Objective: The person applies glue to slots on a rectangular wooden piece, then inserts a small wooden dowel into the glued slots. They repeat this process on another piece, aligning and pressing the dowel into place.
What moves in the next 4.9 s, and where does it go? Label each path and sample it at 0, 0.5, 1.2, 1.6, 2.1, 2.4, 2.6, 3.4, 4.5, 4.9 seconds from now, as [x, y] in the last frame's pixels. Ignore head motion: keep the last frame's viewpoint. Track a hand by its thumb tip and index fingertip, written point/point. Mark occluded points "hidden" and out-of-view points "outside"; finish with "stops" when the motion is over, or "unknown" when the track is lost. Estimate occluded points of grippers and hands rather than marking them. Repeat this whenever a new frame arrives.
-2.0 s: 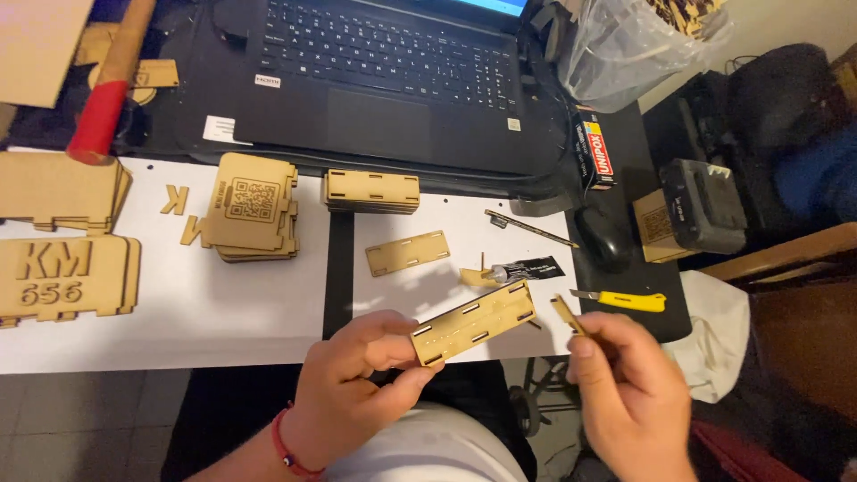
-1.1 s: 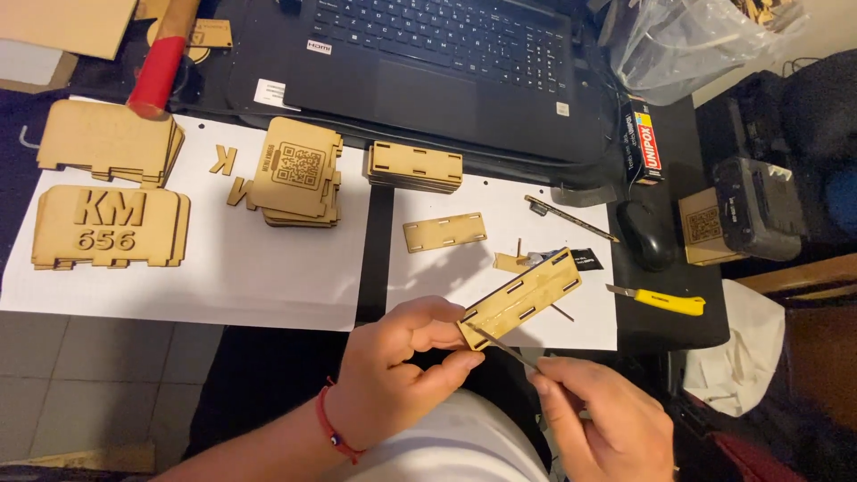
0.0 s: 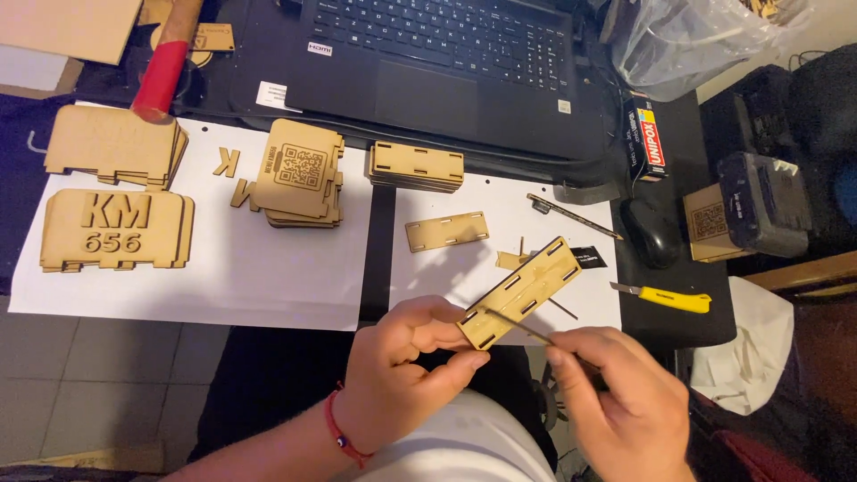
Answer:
thin notched wooden strip: [532, 333] [544, 322] [530, 322] [528, 322] [528, 323] [535, 327] [526, 321] [512, 324] [517, 321] [522, 325]
left hand: [482, 360]/[461, 317] [481, 357]/[460, 317] [478, 351]/[460, 310] [476, 349]/[455, 306] [477, 351]/[457, 309] [476, 352]/[454, 308] [475, 349]/[457, 308] [471, 344]/[467, 316] [476, 341]/[477, 327] [477, 339]/[477, 332]
right hand: [557, 353]/[554, 345] [561, 350]/[560, 340] [546, 348]/[545, 341] [548, 352]/[546, 345] [547, 348]/[546, 336] [556, 354]/[558, 339] [546, 350]/[549, 333] [530, 357]/[536, 346] [531, 354]/[537, 347] [544, 356]/[548, 346]

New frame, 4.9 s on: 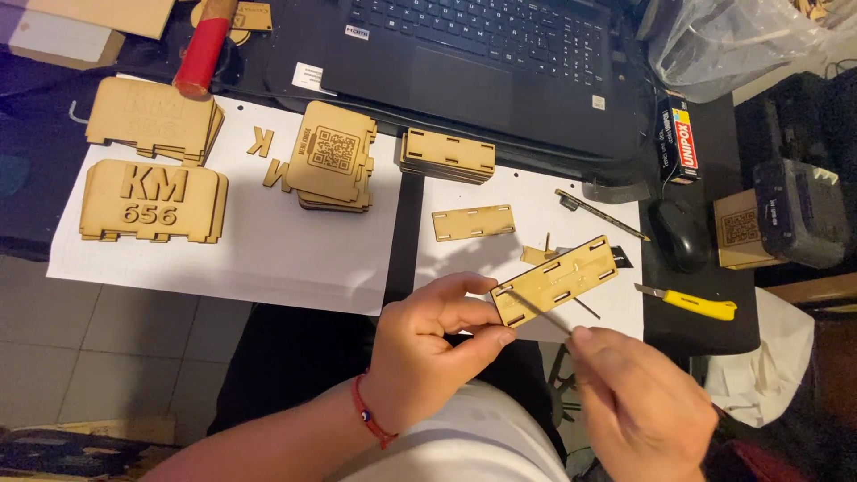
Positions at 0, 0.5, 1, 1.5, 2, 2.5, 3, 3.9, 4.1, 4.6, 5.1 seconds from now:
rectangular slotted wooden plate: [553, 281] [551, 284] [553, 284] [529, 281] [533, 294] [536, 293] [537, 294] [537, 294] [536, 294] [537, 296] [533, 302]
thin notched wooden strip: [552, 320] [545, 336] [554, 338] [559, 329] [551, 332] [592, 314] [562, 330] [564, 316] [565, 316] [546, 327] [587, 310]
left hand: [505, 332]/[506, 325] [506, 337]/[503, 326] [503, 336]/[503, 324] [503, 348]/[497, 335] [501, 365]/[476, 325] [495, 358]/[472, 312] [497, 359]/[476, 311] [499, 358]/[478, 312] [500, 357]/[481, 310] [499, 355]/[486, 329] [495, 356]/[488, 339]
right hand: [572, 353]/[578, 342] [576, 360]/[577, 346] [592, 352]/[587, 343] [575, 358]/[577, 348] [570, 351]/[576, 343] [607, 342]/[609, 334] [586, 351]/[586, 341] [575, 344]/[577, 329] [573, 341]/[578, 330] [566, 353]/[575, 339] [596, 345]/[603, 334]

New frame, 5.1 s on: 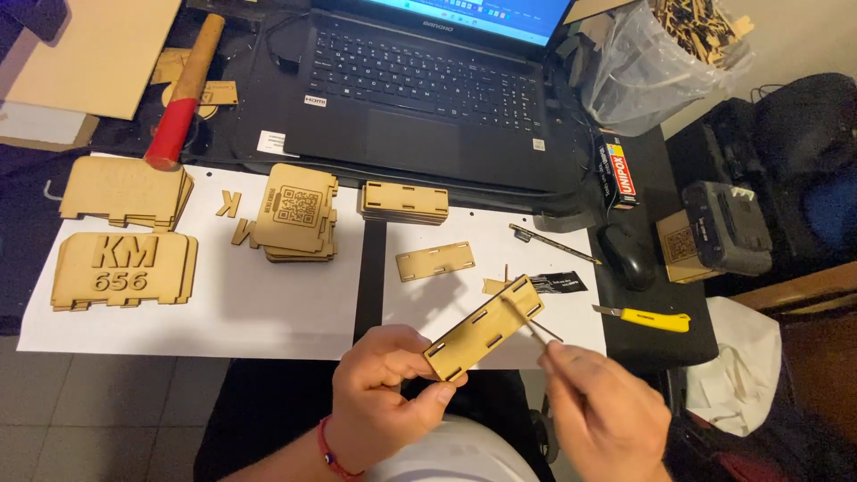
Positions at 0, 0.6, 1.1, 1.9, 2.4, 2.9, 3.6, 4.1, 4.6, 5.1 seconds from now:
rectangular slotted wooden plate: [483, 329] [479, 327] [477, 332] [477, 336] [477, 334] [476, 339] [480, 346] [490, 352] [486, 359] [488, 370]
thin notched wooden strip: [534, 332] [527, 341] [552, 315] [546, 326] [532, 339] [563, 330] [575, 332] [565, 329] [566, 355] [577, 341]
left hand: [453, 385]/[444, 369] [445, 385]/[438, 368] [441, 388]/[432, 372] [442, 390]/[434, 373] [440, 389]/[433, 370] [433, 389]/[425, 364] [432, 391]/[417, 351] [438, 391]/[436, 357] [436, 394]/[427, 349] [433, 397]/[430, 351]
right hand: [546, 365]/[550, 354] [545, 371]/[548, 360] [567, 347]/[573, 335] [553, 357]/[559, 341] [551, 366]/[554, 352] [600, 347]/[599, 334] [621, 337]/[603, 330] [604, 333]/[595, 331] [606, 351]/[592, 352] [613, 344]/[602, 344]

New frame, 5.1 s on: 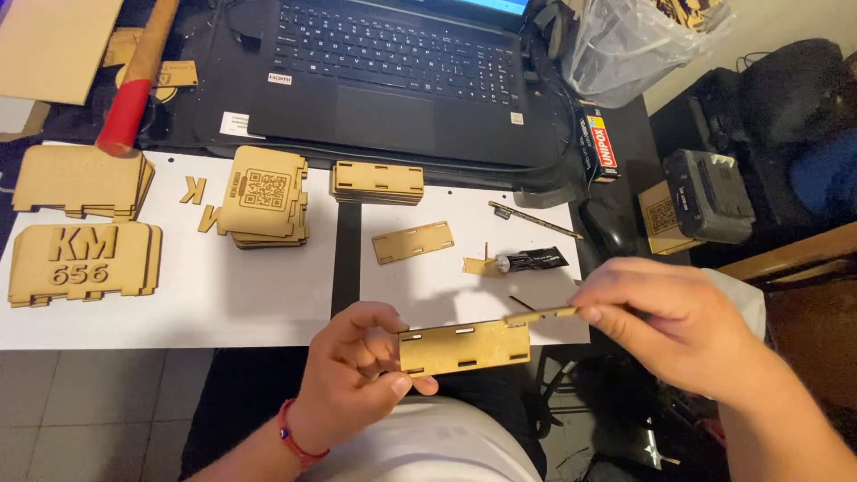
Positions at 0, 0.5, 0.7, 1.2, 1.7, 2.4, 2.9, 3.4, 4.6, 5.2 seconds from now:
rectangular slotted wooden plate: [465, 348] [457, 344] [457, 345] [458, 346] [453, 335] stops
thin notched wooden strip: [552, 315] [569, 327] [556, 338] [533, 353] [548, 382] [538, 352] [534, 351] [515, 357] [549, 332] [560, 333]
left hand: [409, 378]/[405, 332] [397, 371]/[393, 326] [391, 370]/[394, 324] [389, 371]/[393, 319] [388, 374]/[388, 323] [421, 402]/[393, 366] [418, 401]/[391, 348] [421, 401]/[396, 357] [417, 397]/[388, 362] [417, 389]/[391, 371]
right hand: [587, 315]/[577, 316] [592, 349]/[585, 324] [575, 366]/[564, 346] [551, 366]/[529, 361] [572, 399]/[550, 394] [553, 381]/[553, 355] [551, 382]/[552, 359] [540, 386]/[537, 360] [560, 363]/[566, 344] [586, 360]/[581, 348]

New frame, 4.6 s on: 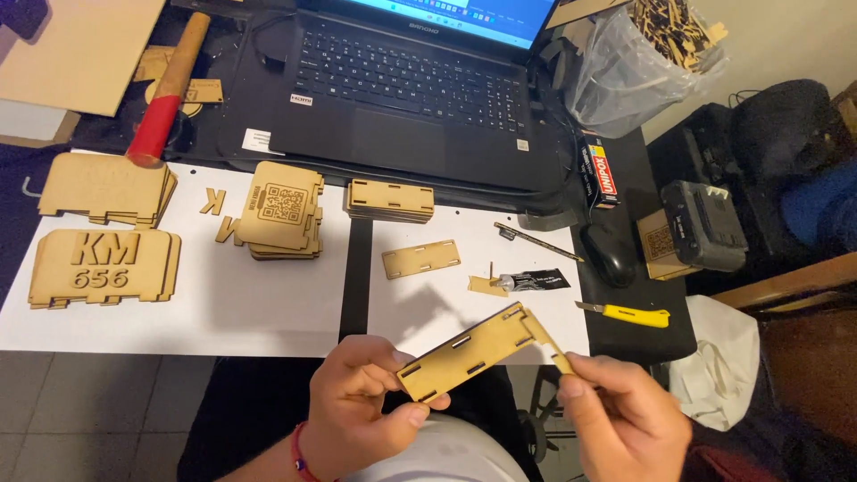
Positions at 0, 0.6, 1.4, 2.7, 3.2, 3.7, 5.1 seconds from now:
rectangular slotted wooden plate: [466, 353] [465, 352] [464, 361] [459, 335] [462, 339] [465, 341] [467, 332]
thin notched wooden strip: [554, 351] [565, 351] [560, 348] [513, 370] stops
left hand: [427, 409]/[401, 374] [424, 403]/[401, 384] [437, 417]/[408, 397] [426, 395]/[414, 374] [426, 397]/[405, 360] [432, 400]/[407, 368] [429, 398]/[424, 374]
right hand: [565, 381]/[570, 363] [590, 379]/[585, 367] [591, 378]/[577, 366] [536, 391]/[531, 375] [547, 394]/[539, 378] [547, 394]/[538, 380] [536, 390]/[528, 371]

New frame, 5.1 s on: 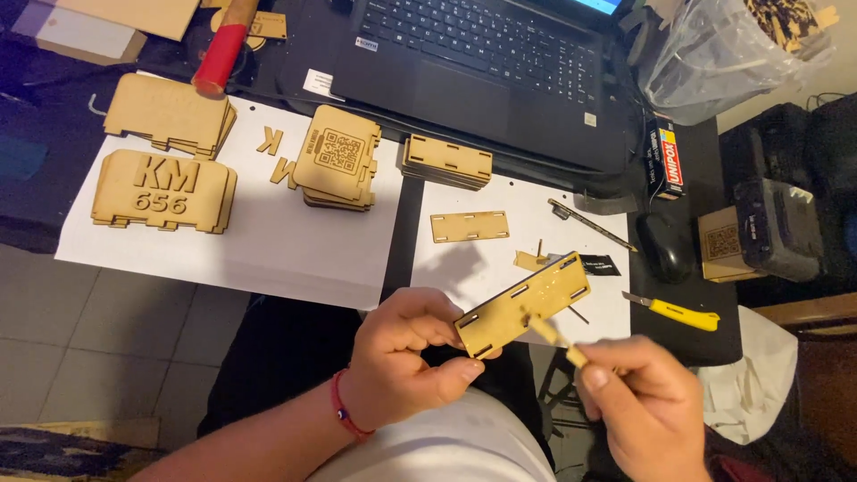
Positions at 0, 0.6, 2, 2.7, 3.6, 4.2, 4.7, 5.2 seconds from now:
rectangular slotted wooden plate: [522, 305] [529, 300] [517, 305] [515, 306] [512, 322] [513, 325] [506, 332] [505, 336]
thin notched wooden strip: [565, 347] [532, 368] [537, 376] [539, 385] [576, 341] [602, 357] [624, 344] [604, 330]
left hand: [476, 366]/[472, 341] [491, 365]/[486, 341] [482, 374]/[466, 339] [476, 376]/[453, 328] [474, 383]/[453, 336] [465, 377]/[452, 343] [434, 368]/[438, 315] [432, 366]/[439, 313]
right hand: [585, 373]/[577, 354] [556, 388]/[547, 365] [549, 390]/[556, 383] [558, 407]/[552, 389] [588, 376]/[590, 360] [622, 380]/[617, 364] [661, 384]/[625, 384] [625, 360]/[587, 365]

